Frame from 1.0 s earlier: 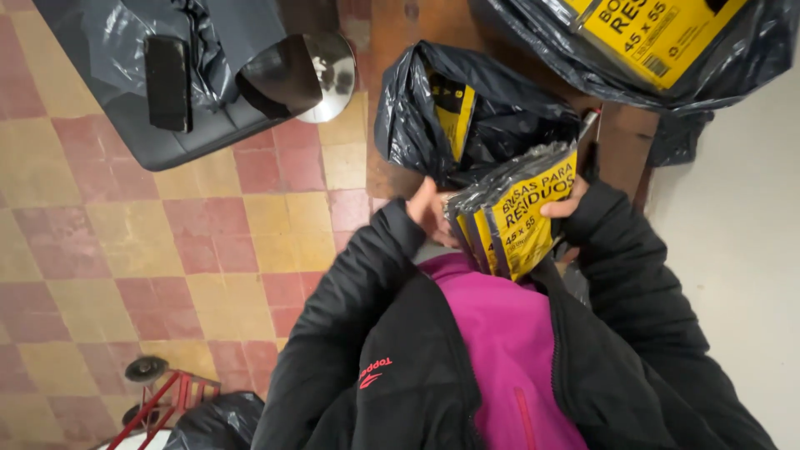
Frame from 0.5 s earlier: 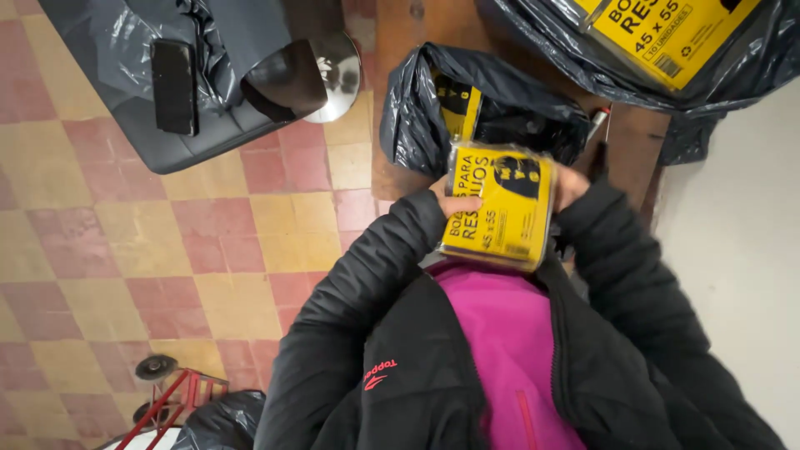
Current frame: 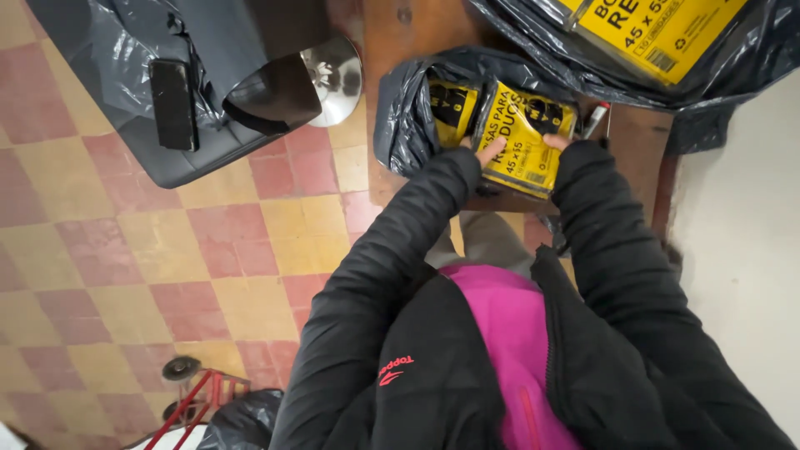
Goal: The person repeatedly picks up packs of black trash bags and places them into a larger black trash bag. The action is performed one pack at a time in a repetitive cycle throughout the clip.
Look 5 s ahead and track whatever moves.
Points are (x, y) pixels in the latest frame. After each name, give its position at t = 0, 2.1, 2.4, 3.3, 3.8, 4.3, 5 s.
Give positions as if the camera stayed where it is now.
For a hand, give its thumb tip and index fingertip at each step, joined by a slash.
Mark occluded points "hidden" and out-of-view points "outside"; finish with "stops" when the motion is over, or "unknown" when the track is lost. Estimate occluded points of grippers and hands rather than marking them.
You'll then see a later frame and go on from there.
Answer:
small open black trash bag: (465, 115) (459, 132) (471, 144) (460, 128) (456, 139) (472, 110) (475, 145)
stack of yellow trash bag packs: (525, 140) (554, 132) (554, 132) hidden hidden hidden hidden
single yellow trash bag pack: hidden hidden hidden (503, 137) (511, 141) (511, 163) (511, 163)
right hand: (544, 137)/(532, 129) (542, 142)/(560, 124) (527, 128)/(559, 115) (569, 136)/(573, 132) (554, 197)/(576, 164) (532, 193)/(529, 149) (504, 180)/(503, 157)

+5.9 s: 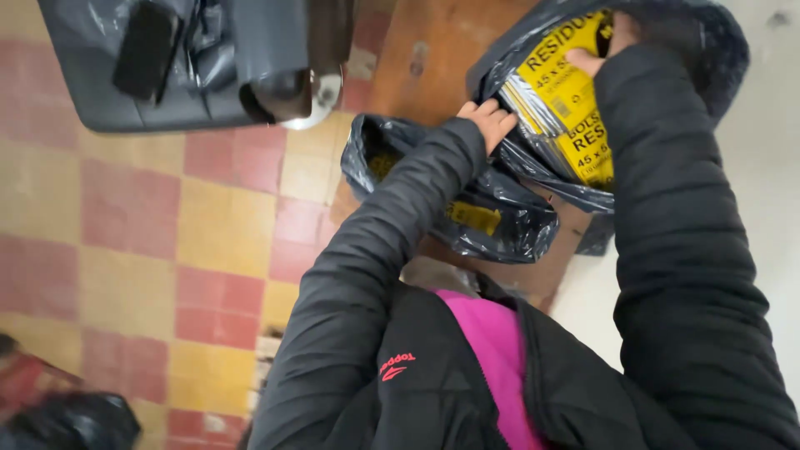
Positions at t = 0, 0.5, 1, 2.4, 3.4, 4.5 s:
stack of yellow trash bag packs: (556, 75) (581, 56) (580, 56) (587, 53) (578, 39) (563, 58)
left hand: (492, 142)/(512, 117) (552, 78)/(544, 53) (572, 116)/(550, 88) (584, 114)/(547, 98) (561, 83)/(546, 64) (539, 70)/(535, 50)
right hand: (572, 53)/(616, 4) (596, 24)/outside (586, 58)/outside (611, 22)/outside outside (596, 39)/(611, 0)

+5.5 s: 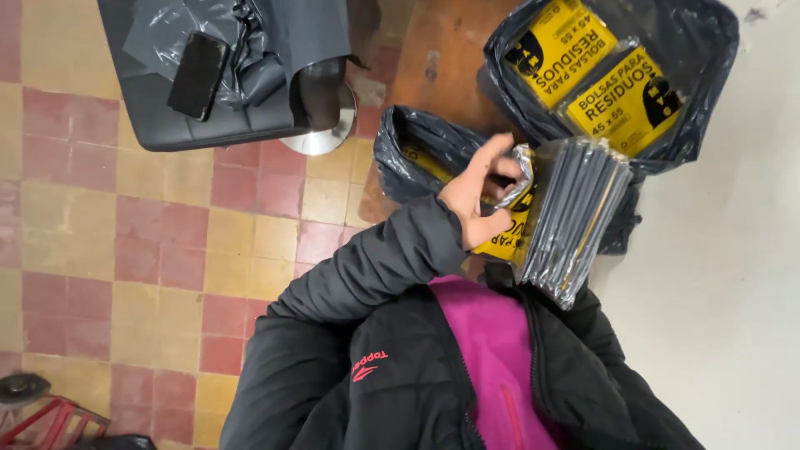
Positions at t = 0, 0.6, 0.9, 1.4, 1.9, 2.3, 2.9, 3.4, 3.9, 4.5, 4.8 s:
stack of yellow trash bag packs: (571, 219) (568, 240) (574, 250) (600, 268) (620, 274) (604, 246) (566, 239) (571, 243) (574, 241) (568, 240) (565, 241)
single yellow trash bag pack: (506, 210) (507, 217) (510, 223) (522, 91) (559, 65) (565, 67) stops
left hand: (507, 215)/(515, 158) (519, 222)/(517, 175) (491, 205)/(523, 181) (504, 77)/(522, 38) (535, 101)/(534, 88) (576, 237)/(583, 180) (536, 250)/(529, 176) (540, 257)/(532, 175) (540, 244)/(546, 212) (551, 242)/(559, 199) (541, 229)/(558, 184)
right hand: (540, 229)/(516, 208) (557, 248)/(519, 214) (589, 258)/(537, 215) (626, 249)/(573, 209) (642, 251)/(596, 214) (594, 230)/(561, 199) (568, 228)/(557, 208) (561, 232)/(552, 210) (563, 237)/(553, 214) (580, 273)/(567, 244) (585, 267)/(569, 238)

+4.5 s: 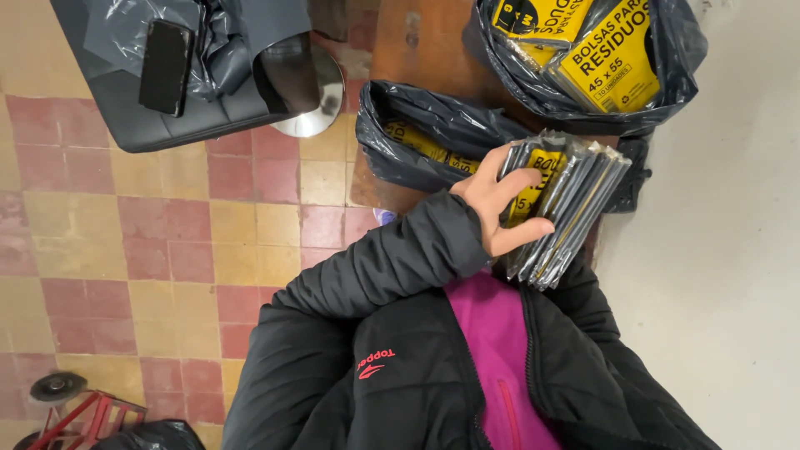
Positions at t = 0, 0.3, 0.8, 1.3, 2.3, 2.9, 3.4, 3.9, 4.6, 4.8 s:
small open black trash bag: (444, 141) (444, 141) (444, 141) (444, 141) (444, 141) (444, 141) (444, 141) (464, 158) (465, 162) (470, 164)
stack of yellow trash bag packs: (559, 209) (555, 210) (546, 206) (551, 208) (535, 198) (514, 218) (472, 229) (476, 190) (431, 165) (422, 169)
left hand: (534, 216)/(540, 171) (523, 203)/(537, 154) (513, 200)/(538, 155) (521, 212)/(556, 160) (534, 207)/(534, 158) (480, 235)/(478, 180) (468, 178)/(471, 180) (408, 168)/(413, 146) (418, 89)/(410, 86) (427, 85)/(419, 88)
right hand: (577, 239)/(562, 210) (581, 233)/(565, 203) (580, 234)/(562, 201) (580, 233)/(559, 198) (540, 169)/(519, 136) (533, 231)/(532, 191) (500, 230)/(486, 184) (497, 188)/(479, 175) (443, 154)/(434, 137) (434, 166)/(434, 147)

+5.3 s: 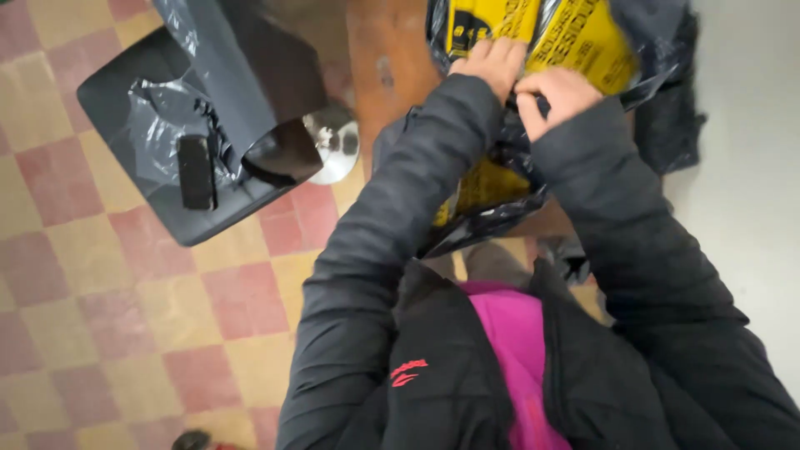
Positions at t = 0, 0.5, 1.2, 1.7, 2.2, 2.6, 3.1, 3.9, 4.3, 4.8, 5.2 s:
stack of yellow trash bag packs: (581, 44) (579, 54) (595, 44) (603, 17) (615, 18) (548, 84) (531, 165) (563, 213) (573, 212) (575, 209) (569, 204)
left hand: (507, 78)/(516, 47) (527, 46)/(519, 48) outside/(562, 1) (571, 104)/(569, 95) (564, 91)/(566, 81) (532, 62)/(539, 66) (545, 131)/(543, 86) (505, 221)/(509, 165) (533, 242)/(520, 172) (507, 222)/(539, 203) (528, 218)/(527, 171)
right hand: (514, 105)/(518, 102) (590, 84)/(628, 56) (585, 91)/(631, 37) (602, 54)/(623, 5) (616, 39)/(630, 7) (532, 152)/(535, 107) (555, 156)/(551, 70) (579, 198)/(548, 167) (598, 231)/(568, 198) (600, 243)/(575, 209) (594, 239)/(574, 206)

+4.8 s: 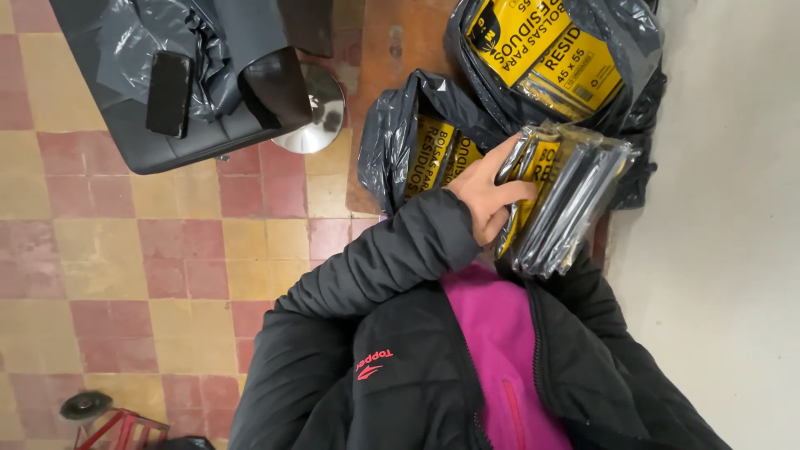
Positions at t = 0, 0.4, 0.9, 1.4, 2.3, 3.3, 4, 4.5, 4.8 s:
stack of yellow trash bag packs: (562, 200) (557, 196) (563, 198) (556, 192) (540, 181) (505, 187) (693, 215) (667, 224) (655, 218)
left hand: (499, 201)/(536, 186) (521, 199)/(530, 154) (531, 201)/(550, 150) (526, 194)/(543, 148) (527, 196)/(536, 142) (478, 174)/(476, 150) (552, 85)/(574, 66) (556, 83)/(570, 80) (560, 85)/(578, 77)
right hand: (567, 245)/(551, 212) (562, 241)/(549, 210) (560, 218)/(550, 190) (546, 177)/(542, 153) (551, 160)/(546, 134) (535, 198)/(525, 173) (664, 200)/(634, 168) (664, 253)/(641, 222) (652, 277)/(631, 246)

